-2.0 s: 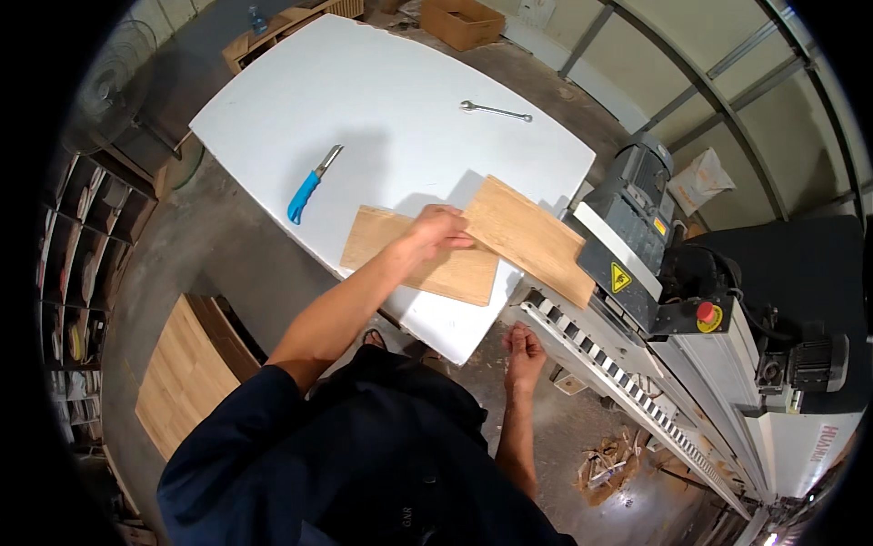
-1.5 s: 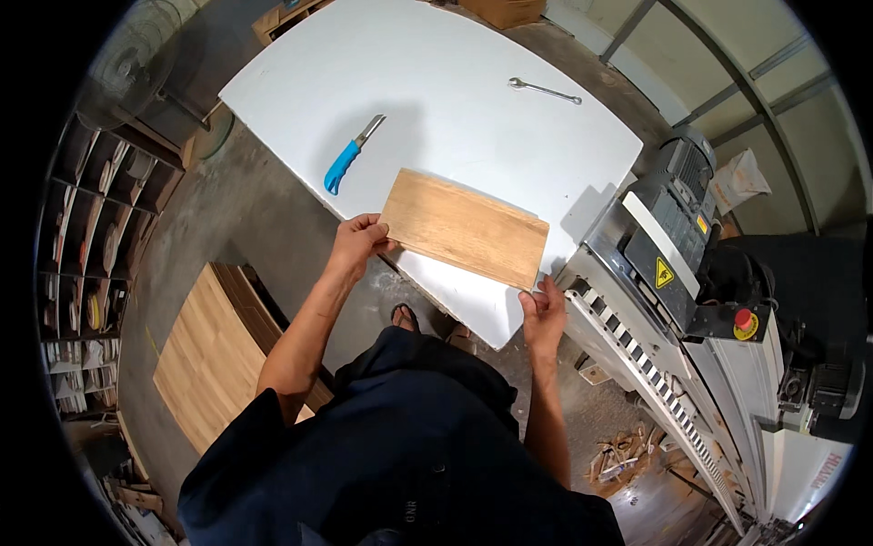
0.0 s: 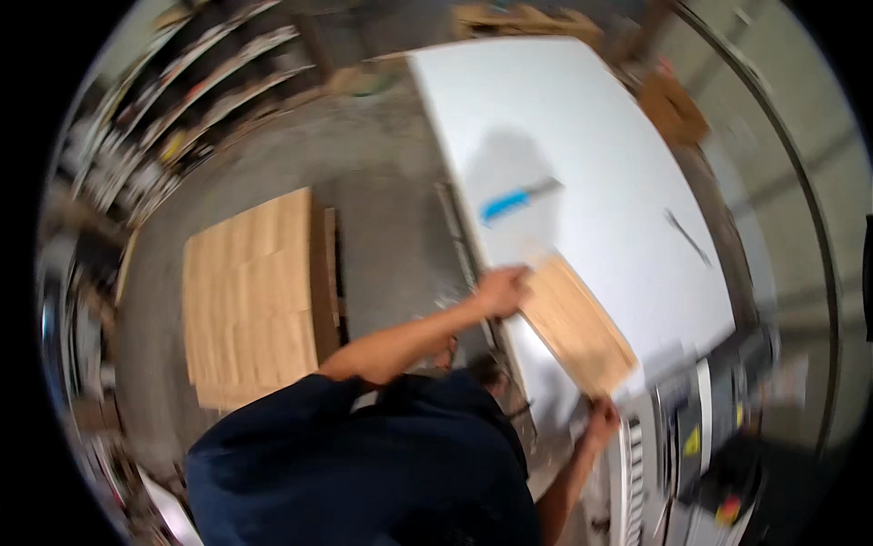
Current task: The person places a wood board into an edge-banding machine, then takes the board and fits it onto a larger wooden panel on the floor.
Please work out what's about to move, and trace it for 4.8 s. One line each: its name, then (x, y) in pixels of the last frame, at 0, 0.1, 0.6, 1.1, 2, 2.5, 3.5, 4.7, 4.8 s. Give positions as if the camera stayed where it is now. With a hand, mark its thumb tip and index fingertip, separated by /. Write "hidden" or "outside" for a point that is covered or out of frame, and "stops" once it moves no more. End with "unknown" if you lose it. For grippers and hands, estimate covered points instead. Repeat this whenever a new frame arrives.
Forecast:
light wood board: hidden hidden hidden hidden hidden (672, 486) (674, 387) (584, 332) (583, 332)
left hand: (528, 292)/(528, 275) (534, 293)/(533, 279) (544, 293)/(544, 284) (545, 291)/(549, 282) (535, 281)/(528, 260) (659, 365)/(657, 341) (649, 344)/(645, 342) (516, 305)/(538, 272) (514, 303)/(537, 272)
right hand: (602, 397)/(597, 393) (607, 398)/(601, 394) (613, 396)/(609, 401) (617, 390)/(612, 397) (605, 397)/(602, 392) (584, 433)/(585, 428) (588, 443)/(586, 437) (592, 398)/(610, 395) (590, 399)/(608, 396)

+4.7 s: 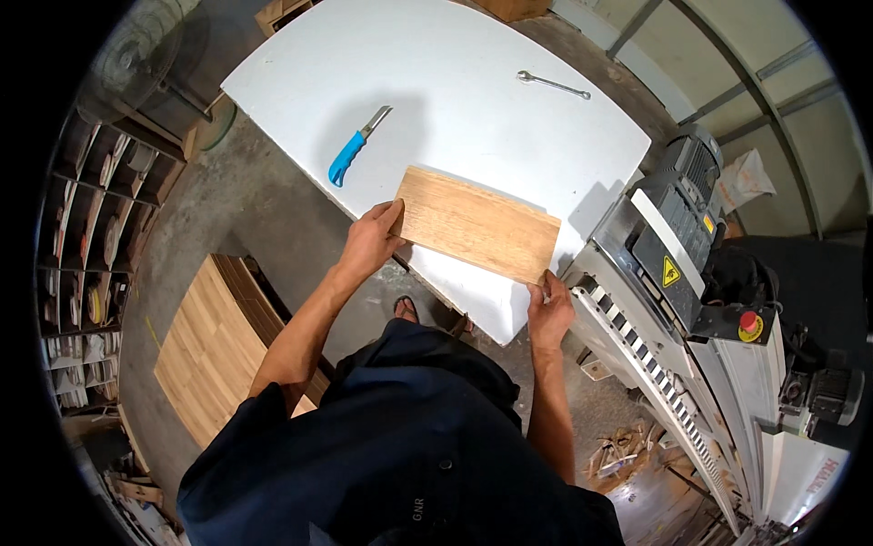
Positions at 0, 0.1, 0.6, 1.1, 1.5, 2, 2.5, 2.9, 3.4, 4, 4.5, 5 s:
light wood board: (477, 227) (477, 227) (474, 224) (473, 225) (483, 225) (483, 228) (488, 232) (499, 238) (499, 238) (499, 238) (499, 238) hidden
light wood board: hidden hidden hidden hidden hidden hidden hidden (697, 354) (697, 354) (636, 255) (549, 204) (480, 226)
left hand: (400, 242)/(400, 200) (397, 241)/(399, 200) (403, 215)/(401, 196) (402, 214)/(399, 196) (405, 212)/(409, 199) (396, 216)/(400, 201) (517, 219)/(511, 187) (603, 258)/(604, 233) (621, 272)/(609, 246) (582, 216)/(570, 215) (451, 176)/(457, 178) (364, 225)/(377, 221)
right hand: (532, 284)/(548, 272) (531, 285)/(548, 273) (541, 272)/(546, 264) (539, 267)/(538, 267) (537, 267)/(537, 263) (528, 271)/(531, 266) (523, 270)/(525, 266) (526, 274)/(529, 269) (555, 326)/(554, 317) (563, 333)/(560, 326) (570, 295)/(568, 286) (564, 253)/(565, 252)

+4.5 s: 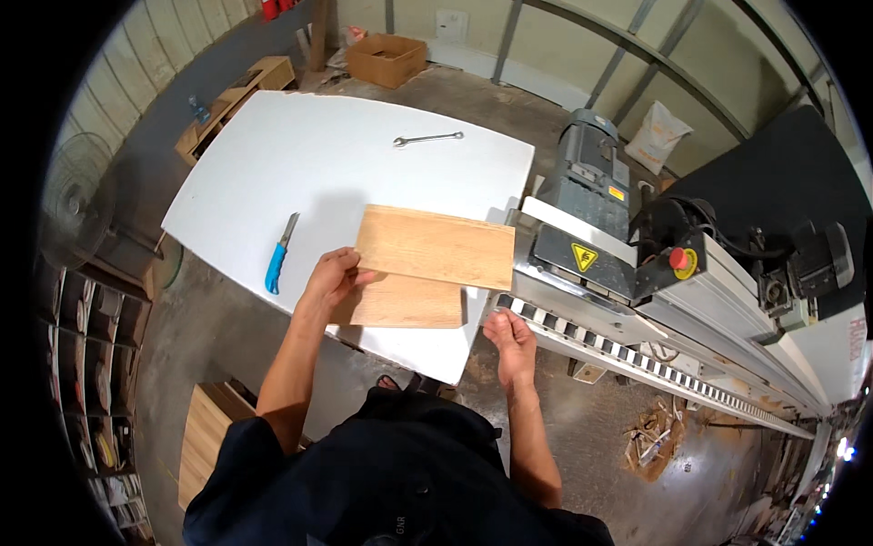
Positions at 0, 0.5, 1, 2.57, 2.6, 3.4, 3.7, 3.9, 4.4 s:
light wood board: (435, 248) (373, 289) (373, 298) (387, 293) stops
left hand: (360, 255)/(365, 255) (299, 318)/(310, 312) (305, 321)/(314, 314) (330, 329)/(320, 298) (331, 329)/(320, 298) (507, 310)/(510, 285) (553, 315)/(558, 293) (549, 307)/(552, 286) (522, 262)/(495, 223)
right hand: (498, 317)/(498, 310) (460, 283)/(464, 282) (466, 275)/(463, 274) (461, 328)/(469, 301) (461, 328)/(469, 301) (492, 362)/(507, 347) (509, 379)/(521, 366) (510, 385)/(522, 374) (500, 373)/(510, 363)

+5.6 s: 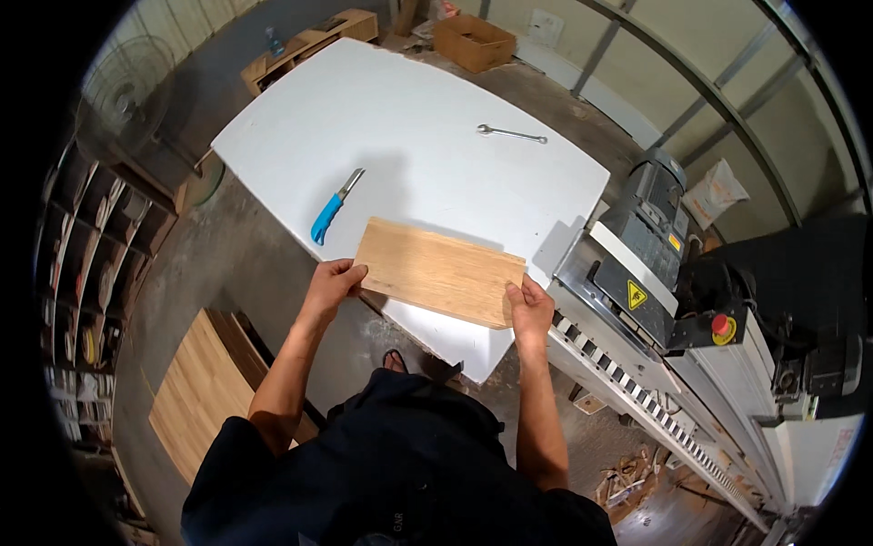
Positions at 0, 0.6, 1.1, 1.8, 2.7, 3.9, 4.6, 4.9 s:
light wood board: (439, 274) (429, 267) (410, 250) (387, 236) (407, 267) outside outside outside
left hand: (362, 266)/(366, 275) (395, 252)/(390, 257) (384, 265)/(380, 228) (389, 275)/(372, 219) (387, 290)/(372, 231) outside outside outside
right hand: (510, 286)/(514, 276) (502, 280)/(502, 285) (494, 303)/(527, 261) (489, 310)/(525, 279) (521, 314)/(536, 289) outside/(280, 539) (244, 545)/(244, 535) (225, 526)/(224, 519)

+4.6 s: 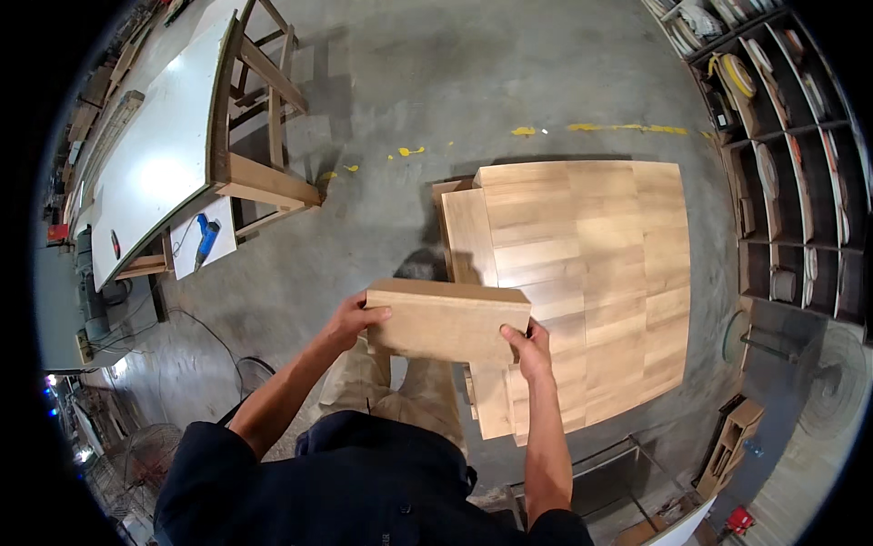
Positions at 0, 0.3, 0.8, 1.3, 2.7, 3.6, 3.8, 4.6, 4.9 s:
light wood board: (446, 324) (478, 233) (488, 200) (488, 197) (489, 200) (489, 200) (483, 198) (474, 188) (472, 188)
left hand: (389, 314)/(394, 298) (429, 227)/(428, 220) (448, 201)/(444, 202) (449, 199)/(444, 201) (448, 205)/(436, 202) (517, 186)/(507, 181) (515, 189)/(509, 182) (497, 178)/(490, 177) (491, 178)/(486, 177)
right hand: (502, 329)/(507, 315) (526, 231)/(530, 225) (530, 197)/(533, 197) (530, 195)/(533, 194) (538, 195)/(548, 195) (512, 211)/(505, 223) (509, 213)/(501, 220) (483, 204)/(486, 216) (455, 213)/(460, 225)

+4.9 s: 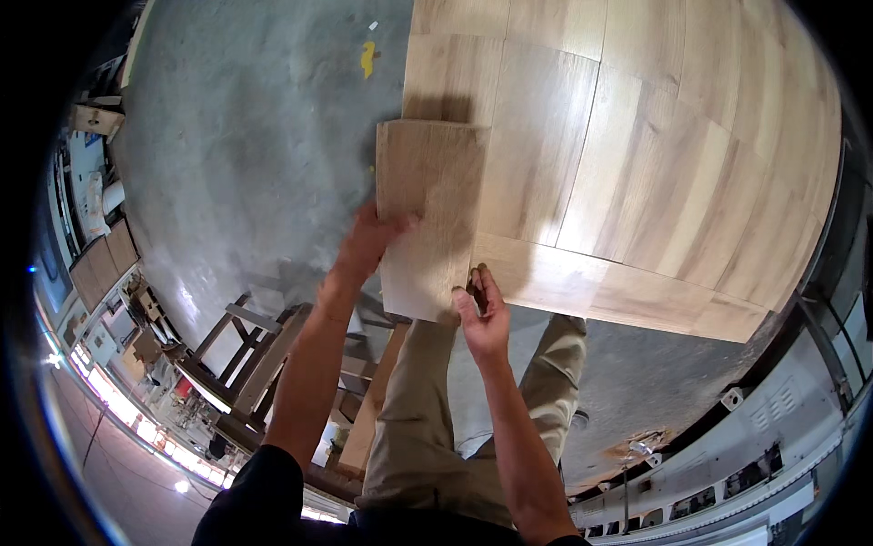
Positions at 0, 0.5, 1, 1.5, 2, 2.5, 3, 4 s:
left hand: (411, 219)/(413, 205) (417, 224)/(419, 211) (420, 220)/(422, 208) (417, 219)/(421, 209) (417, 208)/(421, 190) (422, 197)/(429, 183) (403, 189)/(401, 171) (672, 358)/(665, 366)
right hand: (458, 291)/(483, 266) (458, 290)/(479, 269) (458, 286)/(479, 268) (456, 287)/(478, 268) (468, 242)/(496, 224) (472, 206)/(495, 188) (556, 361)/(570, 345) (688, 458)/(684, 450)

